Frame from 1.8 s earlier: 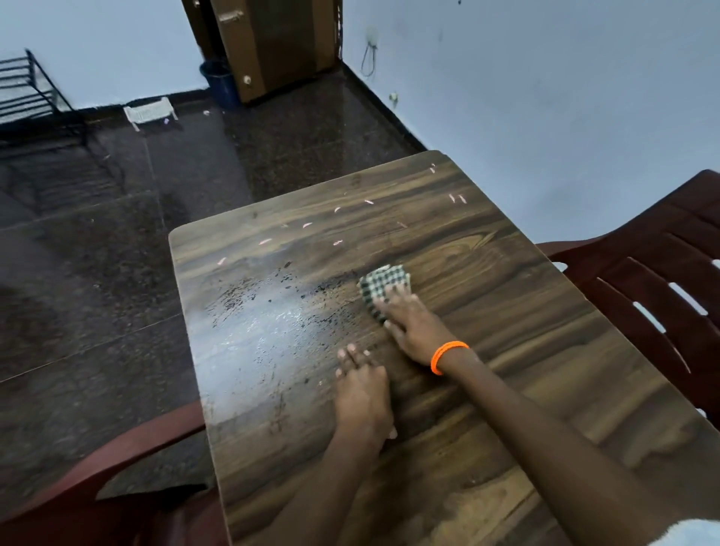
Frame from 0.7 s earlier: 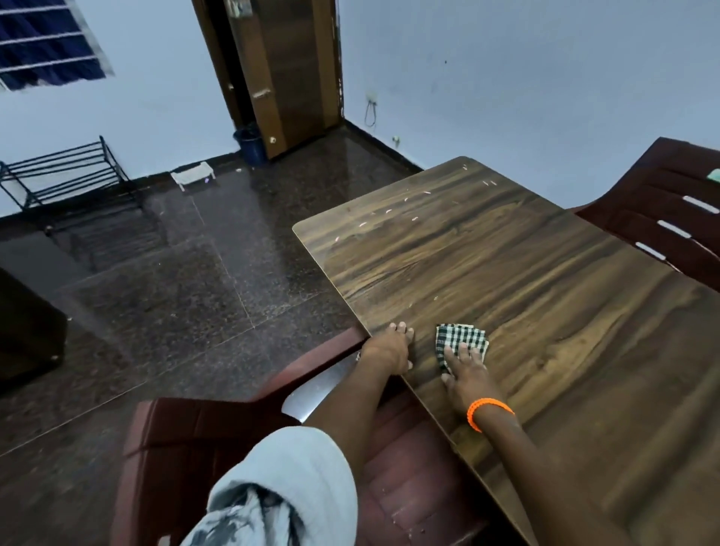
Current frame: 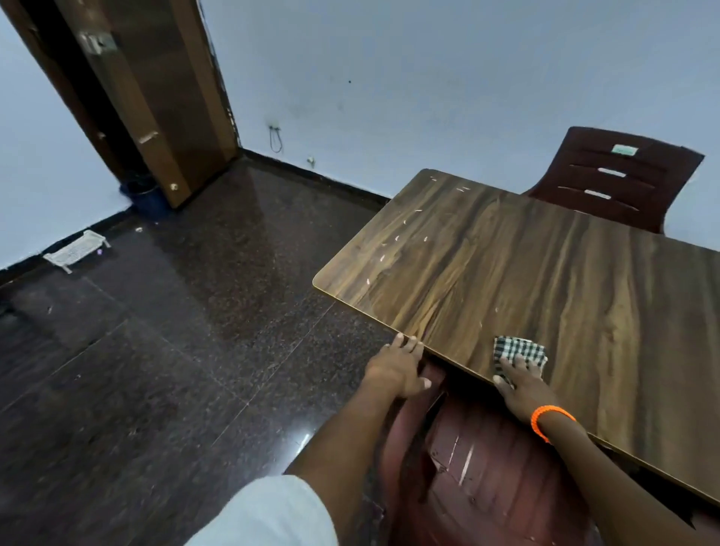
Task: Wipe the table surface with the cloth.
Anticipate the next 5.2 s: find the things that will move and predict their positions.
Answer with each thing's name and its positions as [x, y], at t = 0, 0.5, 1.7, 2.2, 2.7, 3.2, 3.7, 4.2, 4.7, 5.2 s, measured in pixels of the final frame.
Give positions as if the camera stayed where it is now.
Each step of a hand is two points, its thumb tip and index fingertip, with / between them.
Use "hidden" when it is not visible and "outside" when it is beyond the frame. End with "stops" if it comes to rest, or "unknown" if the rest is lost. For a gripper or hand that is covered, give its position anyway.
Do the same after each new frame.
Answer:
green and white checkered cloth: [520, 358] [435, 305] [332, 270] [342, 252] [333, 259] [365, 269] [373, 244] [397, 225] [370, 222] [373, 229]
left hand: [427, 379]/[418, 337] [315, 302]/[306, 299] [316, 244]/[323, 269] [317, 237]/[326, 268] [321, 228]/[332, 262] [335, 237]/[340, 259] [342, 253]/[340, 254] [341, 255]/[341, 254] [338, 257]/[342, 259] [352, 240]/[358, 240]
right hand: [496, 378]/[503, 358] [414, 320]/[427, 313] [313, 288]/[329, 273] [326, 266]/[340, 254] [315, 275]/[330, 261] [345, 282]/[362, 272] [363, 261]/[371, 247] [384, 239]/[394, 228] [368, 236]/[369, 225] [366, 246]/[368, 233]

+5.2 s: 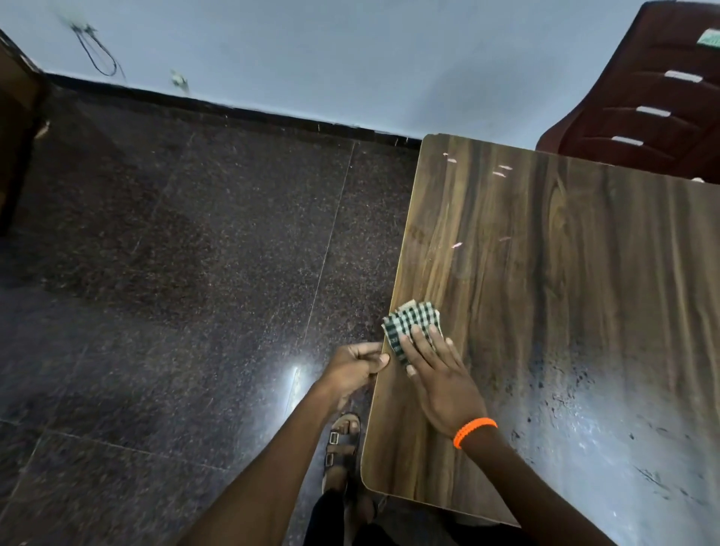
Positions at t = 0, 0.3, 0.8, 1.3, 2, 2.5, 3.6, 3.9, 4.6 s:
green and white checkered cloth: [412, 329] [502, 269] [485, 262] [543, 243] [418, 233] [409, 260] [443, 211] [428, 182] [428, 135]
left hand: [387, 363]/[390, 349] [390, 346]/[393, 335] [395, 320]/[389, 305] [397, 324]/[392, 311] [390, 326]/[388, 311] [387, 329]/[392, 315] [406, 261]/[401, 256] [402, 264]/[403, 259] [407, 225]/[408, 225]
right hand: [415, 370]/[406, 337] [488, 295]/[495, 269] [471, 292]/[478, 264] [525, 263]/[538, 242] [419, 264]/[415, 238] [406, 296]/[403, 265] [440, 243]/[438, 217] [426, 210]/[424, 186] [423, 155]/[424, 135]

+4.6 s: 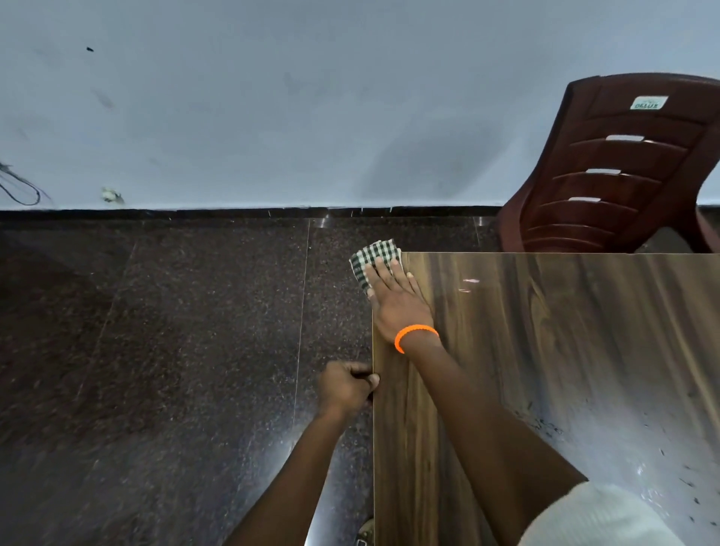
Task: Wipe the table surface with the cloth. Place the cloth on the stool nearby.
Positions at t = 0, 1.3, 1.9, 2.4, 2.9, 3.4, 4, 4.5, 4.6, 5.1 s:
green and white checkered cloth: [377, 265] [440, 285] [505, 314] [557, 400] outside outside outside hidden hidden hidden
left hand: [373, 378]/[375, 374] [441, 358]/[429, 304] [444, 351]/[440, 312] [449, 372]/[439, 320] [546, 518]/[524, 502] outside outside unknown
right hand: [375, 290]/[372, 263] [438, 319]/[436, 288] [492, 350]/[497, 320] [535, 435]/[548, 401] outside outside outside unknown

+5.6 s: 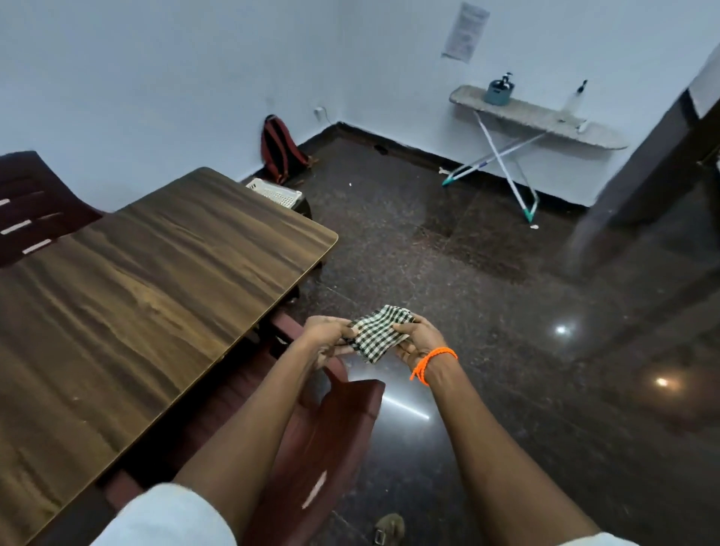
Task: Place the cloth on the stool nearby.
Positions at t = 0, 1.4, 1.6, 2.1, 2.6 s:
green and white checkered cloth: [380, 332] [355, 163] [336, 153] [293, 164] [280, 184]
left hand: [357, 336]/[358, 329] [345, 163]/[336, 166] [331, 155]/[324, 156] [285, 163]/[274, 167] [277, 187]/[265, 188]
right hand: [391, 332]/[397, 316] [362, 160]/[357, 158] [342, 148]/[340, 146] [299, 161]/[300, 159] [286, 182]/[288, 178]

